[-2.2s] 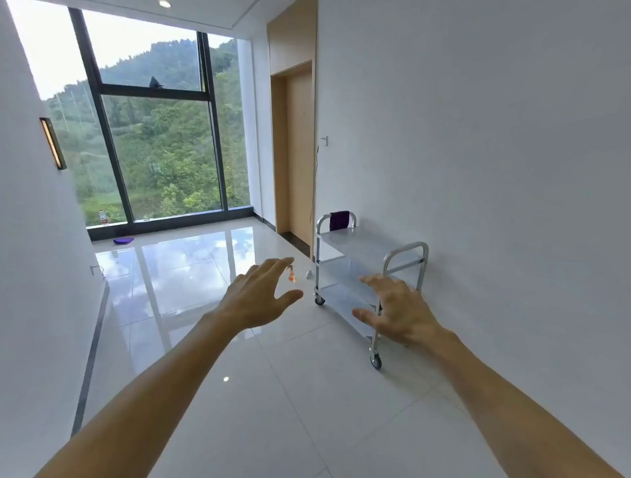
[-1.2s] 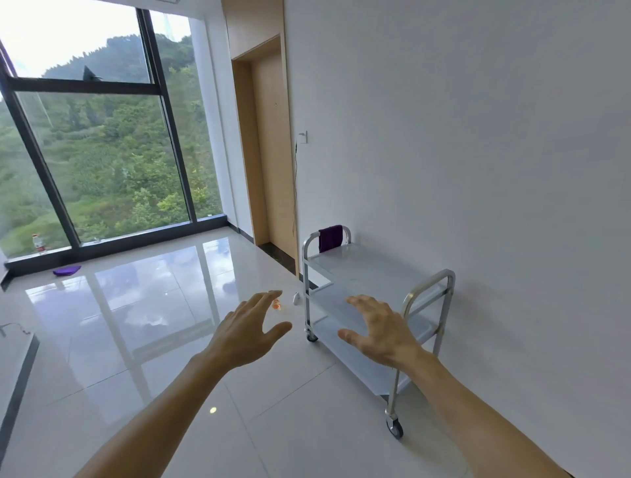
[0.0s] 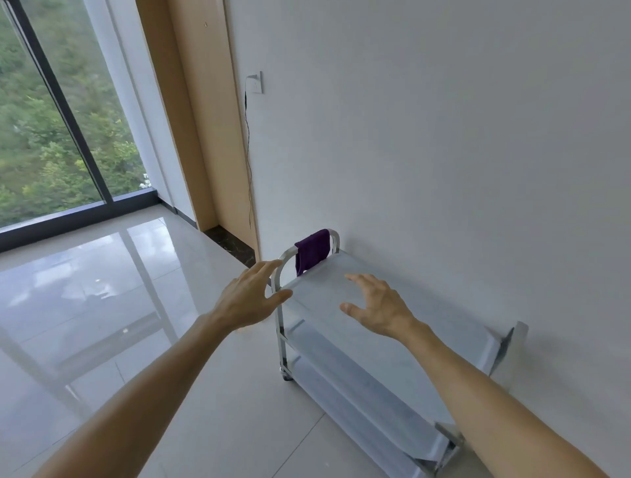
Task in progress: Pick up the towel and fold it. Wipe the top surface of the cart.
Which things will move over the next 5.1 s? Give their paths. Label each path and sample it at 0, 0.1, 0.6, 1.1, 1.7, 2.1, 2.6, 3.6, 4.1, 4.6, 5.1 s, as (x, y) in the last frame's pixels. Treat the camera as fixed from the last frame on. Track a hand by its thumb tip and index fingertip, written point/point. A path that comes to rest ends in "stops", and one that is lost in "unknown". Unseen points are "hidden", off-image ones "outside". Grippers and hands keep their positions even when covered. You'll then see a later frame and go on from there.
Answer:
purple towel: (313, 250) (313, 250) (313, 250) (313, 250) (315, 247) (315, 250) (317, 248) (354, 252) (335, 297) stops
left hand: (292, 292)/(282, 261) (296, 276)/(287, 248) (303, 237)/(296, 223) (296, 229)/(293, 225) (301, 239)/(300, 238) (301, 240)/(299, 240) (294, 235)/(298, 233) (336, 224)/(342, 226) (307, 283)/(313, 286) (320, 255)/(325, 257) (325, 276)/(329, 281)
right hand: (342, 303)/(349, 274) (342, 285)/(348, 260) (339, 239)/(341, 224) (326, 226)/(330, 218) (323, 222)/(327, 224) (322, 229)/(325, 226) (328, 229)/(327, 233) (369, 240)/(371, 240) (339, 298)/(340, 301) (358, 274)/(358, 275) (360, 304)/(360, 303)

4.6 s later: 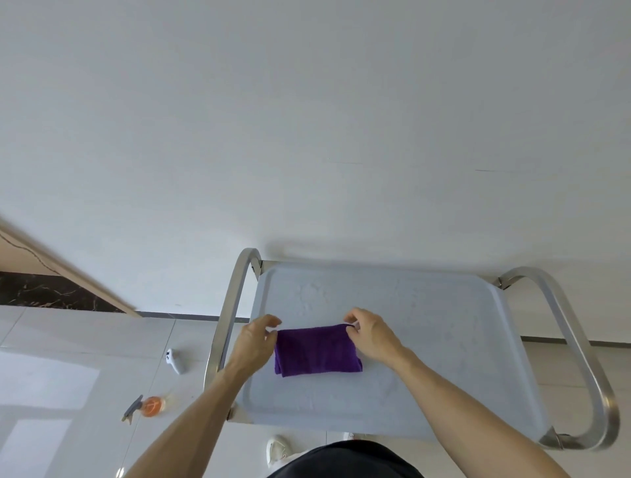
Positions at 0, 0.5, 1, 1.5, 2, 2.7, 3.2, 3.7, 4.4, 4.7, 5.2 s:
purple towel: (317, 350) (319, 347) (314, 352) (315, 370) (288, 367) (318, 407) (270, 344) (269, 327) (274, 295) (324, 308) (324, 315)
left hand: (271, 330)/(279, 324) (303, 359)/(310, 359) (338, 345)/(339, 327) (338, 369)/(338, 349) (310, 360)/(308, 341) (332, 409)/(345, 392) (286, 328)/(283, 312) (285, 317)/(283, 299) (289, 284)/(284, 270) (339, 298)/(336, 282) (340, 306)/(335, 289)
right hand: (349, 327)/(346, 323) (373, 365)/(366, 357) (368, 360)/(370, 342) (368, 357)/(370, 335) (369, 356)/(371, 334) (369, 356)/(371, 333) (368, 355)/(370, 333) (368, 355)/(371, 332) (368, 355)/(371, 333) (368, 355)/(371, 333) (376, 360)/(375, 337)

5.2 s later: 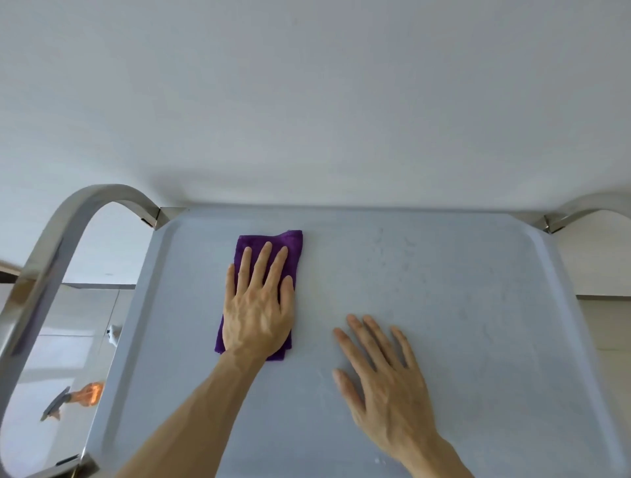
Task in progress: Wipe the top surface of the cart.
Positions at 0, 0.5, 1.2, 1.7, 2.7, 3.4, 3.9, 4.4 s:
purple towel: (259, 294) (262, 290) (320, 248) (290, 300) (402, 439) (421, 444) (416, 446) (482, 339)
left hand: (282, 279)/(278, 252) (291, 277)/(280, 248) (343, 236)/(335, 212) (320, 295)/(321, 266) (432, 436)/(414, 388) (352, 381)/(350, 342) stops
right hand: (340, 370)/(342, 330) (452, 345)/(455, 306) (450, 345)/(453, 306) (452, 344)/(455, 306) (453, 343)/(456, 305) (457, 341)/(455, 305) (398, 438)/(395, 393) (466, 320)/(471, 293)

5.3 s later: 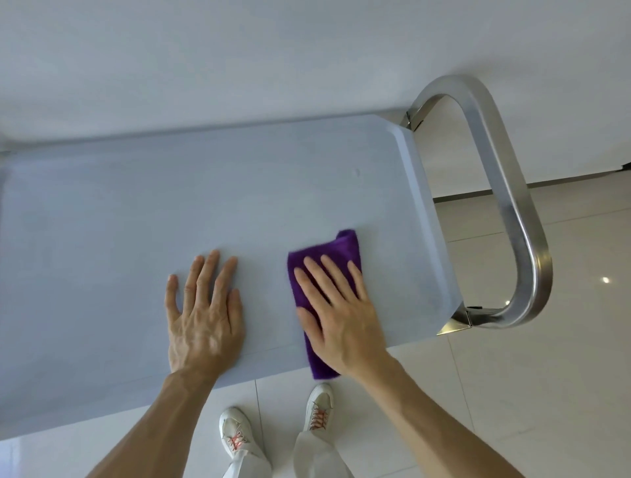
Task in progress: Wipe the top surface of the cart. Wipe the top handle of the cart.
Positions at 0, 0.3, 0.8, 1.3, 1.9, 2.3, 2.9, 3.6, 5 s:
purple towel: (330, 304) (423, 287) (422, 285) (412, 222) (385, 185) (337, 193) (351, 259) (282, 222) (375, 335)
left hand: (228, 292)/(226, 260) (229, 292)/(226, 260) (259, 226)/(262, 196) (267, 216)/(260, 187) (266, 217)/(260, 188) (265, 214)/(259, 187) (205, 252)/(208, 228) (191, 264)/(193, 238) (313, 281)/(296, 250)
right hand: (304, 305)/(303, 270) (399, 277)/(403, 247) (398, 271)/(403, 242) (390, 206)/(399, 182) (366, 168)/(368, 146) (311, 182)/(314, 154) (322, 247)/(327, 217) (249, 213)/(257, 184) (376, 321)/(363, 310)

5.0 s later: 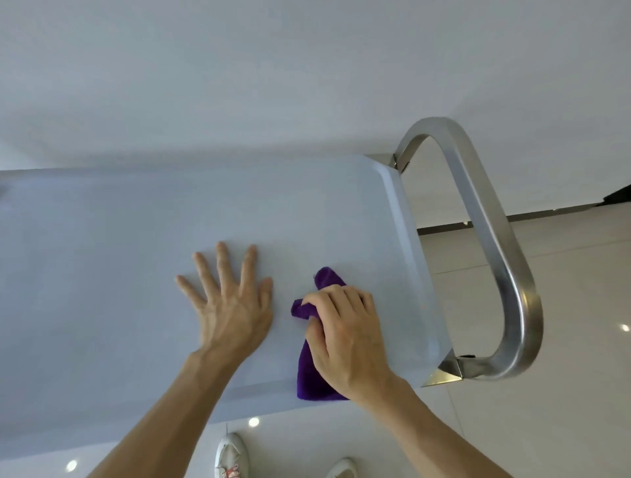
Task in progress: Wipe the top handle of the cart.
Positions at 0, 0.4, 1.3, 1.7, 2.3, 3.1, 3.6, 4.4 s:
purple towel: (323, 335) (539, 281) (480, 159) (470, 149) (492, 302) (455, 135) (435, 112) (502, 203)
left hand: (262, 280)/(247, 249) (293, 263)/(279, 238) (390, 266)/(378, 236) (387, 263)/(375, 233) stops
right hand: (319, 314)/(308, 305) (572, 255)/(542, 230) (471, 178)/(473, 129) (464, 166)/(464, 119) (472, 290)/(525, 269) (447, 120)/(456, 80) (416, 88)/(408, 95) (487, 204)/(492, 151)

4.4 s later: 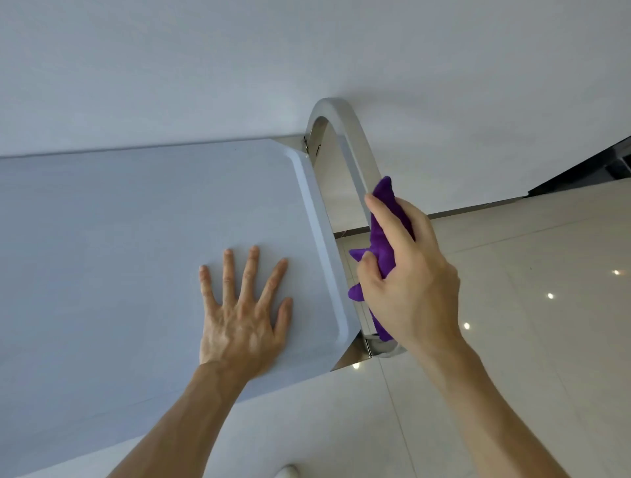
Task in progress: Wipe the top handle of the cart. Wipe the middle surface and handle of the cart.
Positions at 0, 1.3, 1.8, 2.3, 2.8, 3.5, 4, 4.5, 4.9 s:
purple towel: (383, 254) (369, 346) (336, 362) (350, 356) (347, 399) (312, 371) (267, 378) (192, 446) (188, 453)
left hand: (285, 301)/(277, 264) (311, 394)/(309, 355) (308, 402)/(307, 359) (310, 396)/(305, 359) (283, 403)/(302, 366) (93, 471)/(115, 410) (80, 466)/(100, 412) outside/(130, 442) outside/(141, 444)
right hand: (370, 253)/(372, 195) (379, 350)/(412, 335) (332, 361)/(359, 348) (342, 350)/(373, 343) (329, 388)/(348, 400) (298, 369)/(285, 368) (258, 375)/(259, 372) (155, 458)/(114, 438) (200, 441)/(177, 414)

